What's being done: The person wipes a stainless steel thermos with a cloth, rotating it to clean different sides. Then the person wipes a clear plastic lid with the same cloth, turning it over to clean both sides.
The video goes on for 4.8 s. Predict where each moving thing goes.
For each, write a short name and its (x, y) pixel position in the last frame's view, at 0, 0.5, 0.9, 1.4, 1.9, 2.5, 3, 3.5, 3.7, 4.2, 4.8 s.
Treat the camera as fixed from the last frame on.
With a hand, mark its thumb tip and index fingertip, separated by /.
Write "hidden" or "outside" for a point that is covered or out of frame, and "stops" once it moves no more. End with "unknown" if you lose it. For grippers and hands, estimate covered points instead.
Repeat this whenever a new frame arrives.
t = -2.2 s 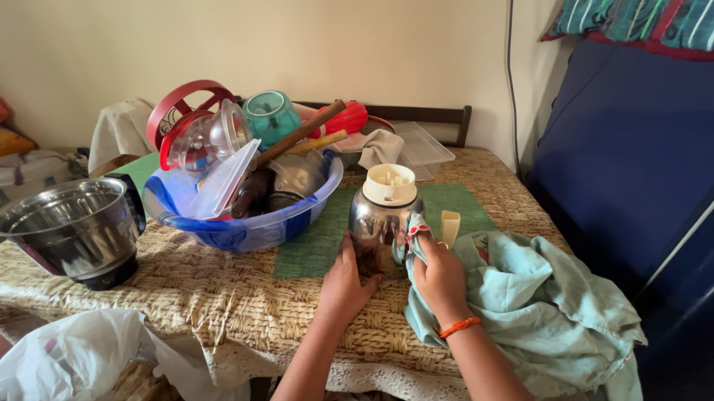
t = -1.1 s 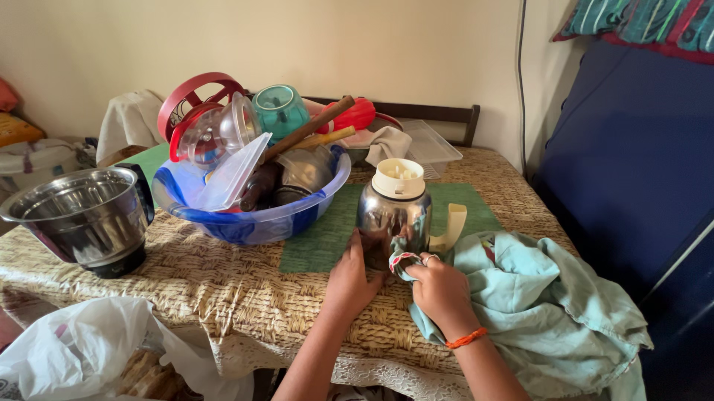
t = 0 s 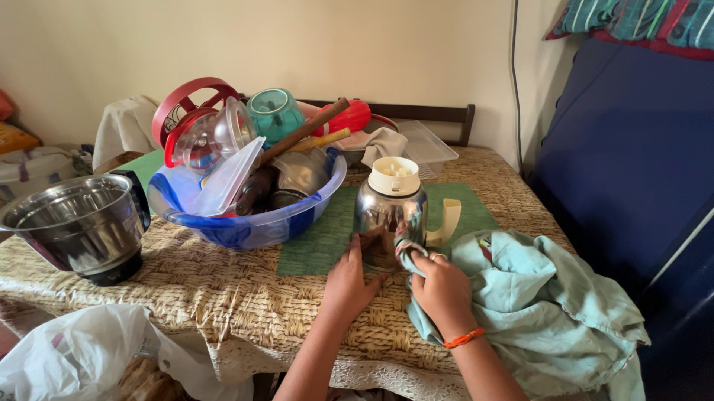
left hand: (384, 278)/(350, 234) (384, 278)/(349, 234) (385, 280)/(349, 234) (384, 280)/(349, 233) (384, 280)/(349, 232) (385, 279)/(350, 231) (380, 280)/(351, 232) (381, 279)/(352, 232) (383, 279)/(351, 233) (382, 279)/(353, 237) (385, 279)/(369, 264)
right hand: (418, 273)/(412, 253) (419, 272)/(413, 250) (419, 267)/(427, 246) (417, 254)/(420, 250) (425, 234)/(433, 228) (410, 244)/(401, 222) (396, 262)/(381, 246) (393, 265)/(378, 250) (401, 256)/(389, 236) (410, 251)/(405, 233) (420, 254)/(417, 243)

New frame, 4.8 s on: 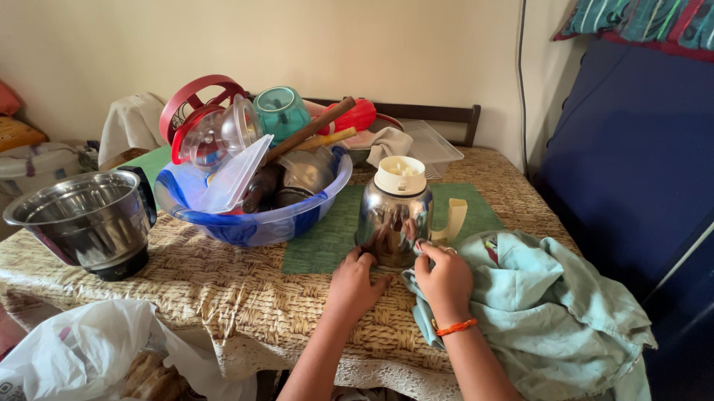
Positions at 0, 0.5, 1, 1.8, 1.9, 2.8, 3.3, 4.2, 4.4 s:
stainless steel jar with cream base and handle: (396, 213) (397, 213) (398, 212) (396, 213) (396, 212) (398, 212) (397, 214) (438, 220) (432, 232)
left hand: (389, 279)/(372, 264) (389, 280)/(372, 264) (389, 279)/(371, 263) (384, 281)/(369, 261) (383, 281)/(369, 261) (385, 279)/(370, 262) (383, 281)/(369, 263) (455, 201)/(437, 163) (444, 201)/(421, 166)
right hand: (423, 254)/(421, 243) (423, 253)/(421, 244) (420, 257)/(421, 248) (401, 274)/(386, 245) (400, 273)/(388, 241) (404, 257)/(414, 219) (404, 268)/(402, 259) (470, 253)/(474, 236) (476, 246)/(480, 232)

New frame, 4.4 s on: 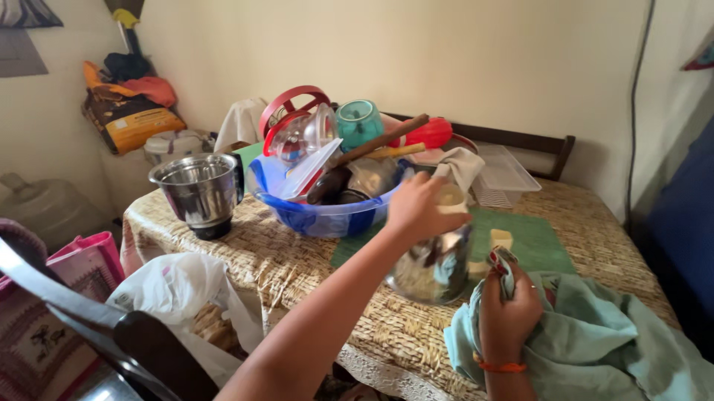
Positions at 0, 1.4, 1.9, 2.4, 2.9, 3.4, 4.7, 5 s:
stainless steel jar with cream base and handle: (433, 247) (408, 188) (476, 199) stops
light green cloth: (563, 336) (484, 319) (511, 309) (538, 329) (541, 326) (539, 321) (552, 338) (546, 333)
clear dome-shaped plastic lid: (320, 129) (320, 129) (320, 129) (320, 129) (320, 129) (320, 129) (380, 148) (397, 237)
translucent rectangular plastic lid: (309, 170) (309, 170) (309, 170) (268, 192) (223, 142) (224, 175) (258, 184) (258, 184)
left hand: (467, 221)/(448, 184) (395, 226)/(372, 183) (397, 203)/(402, 192) (296, 181)/(291, 170) (214, 108)/(212, 94) (229, 141)/(211, 86) (346, 130)/(348, 135) (368, 209)/(373, 215)
right hand: (496, 271)/(502, 257) (384, 266)/(397, 240) (416, 248)/(427, 226) (453, 279)/(463, 259) (452, 272)/(460, 253) (453, 273)/(460, 253) (452, 278)/(462, 258) (457, 273)/(467, 251)

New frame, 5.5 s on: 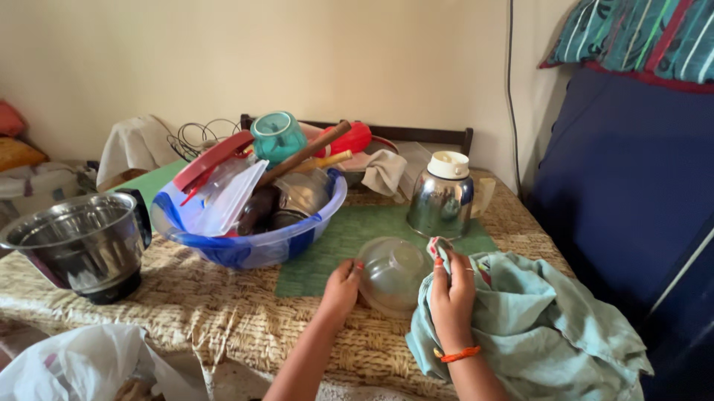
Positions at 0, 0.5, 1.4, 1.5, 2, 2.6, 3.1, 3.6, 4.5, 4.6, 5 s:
clear dome-shaped plastic lid: (393, 274) (397, 277) (395, 275) (395, 274) (396, 276) (398, 274) (396, 261) (395, 253) stops
left hand: (357, 267)/(363, 265) (366, 265)/(371, 264) (362, 265)/(365, 256) (362, 266)/(367, 257) (363, 266)/(368, 257) (363, 265)/(367, 252) (360, 266)/(362, 245) (359, 259)/(361, 238) (360, 260)/(364, 235) (361, 259)/(363, 234) (362, 255)/(365, 252)
right hand: (437, 262)/(435, 247) (417, 271)/(418, 261) (399, 275)/(413, 269) (401, 278)/(408, 266) (400, 277)/(405, 265) (405, 275)/(414, 269) (403, 273)/(420, 255) (423, 268)/(426, 255) (421, 265)/(426, 257) (424, 263)/(432, 258) (426, 268)/(424, 259)

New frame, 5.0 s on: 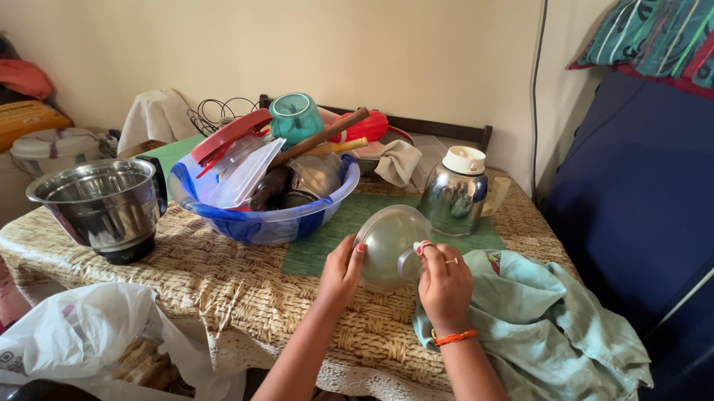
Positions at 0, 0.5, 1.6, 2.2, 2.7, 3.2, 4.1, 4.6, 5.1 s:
light green cloth: (532, 320) (533, 321) (533, 320) (533, 320) (532, 319) (535, 320) (534, 321) (531, 311) (520, 301)
left hand: (362, 244)/(365, 242) (358, 243)/(362, 254) (369, 250)/(369, 254) (369, 249)/(371, 253) (372, 251)/(374, 250) (375, 251)/(376, 257) (364, 248)/(371, 251) (367, 260)/(368, 241) (374, 262)/(373, 239)
right hand: (426, 259)/(425, 250) (420, 256)/(426, 253) (424, 260)/(427, 245) (414, 265)/(408, 258) (421, 261)/(424, 246) (419, 263)/(417, 253) (426, 257)/(435, 252) (431, 261)/(437, 250) (402, 276)/(403, 255)

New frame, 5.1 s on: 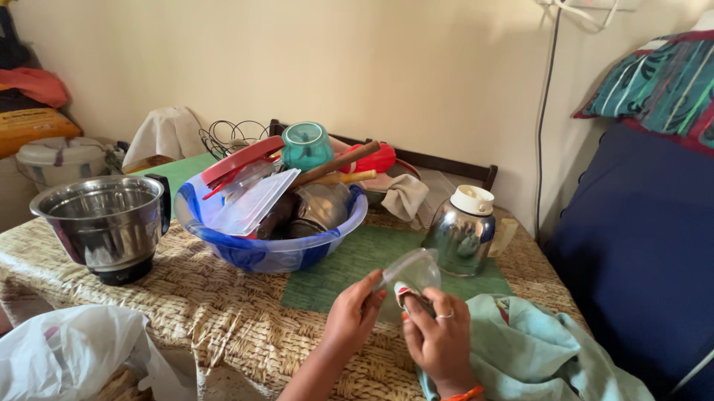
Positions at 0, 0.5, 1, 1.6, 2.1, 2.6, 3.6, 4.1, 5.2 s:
light green cloth: (532, 353) (519, 348) (521, 349) (522, 346) (521, 346) (519, 346) (536, 347) (522, 347) (514, 357)
clear dome-shaped plastic lid: (408, 281) (390, 280) (402, 285) (407, 288) (402, 285) (406, 285) (411, 271) (410, 271) (392, 263)
left hand: (379, 297)/(378, 273) (361, 288)/(361, 267) (369, 294)/(372, 272) (377, 298)/(381, 277) (371, 300)/(375, 275) (378, 303)/(380, 281) (382, 291)/(384, 267) (385, 301)/(385, 274) (365, 287)/(365, 278)
right hand: (408, 316)/(410, 294) (400, 321)/(404, 304) (396, 321)/(404, 299) (400, 319)/(410, 296) (398, 322)/(408, 298) (398, 319)/(409, 295) (401, 303)/(416, 276) (396, 312)/(408, 283) (395, 307)/(392, 284)

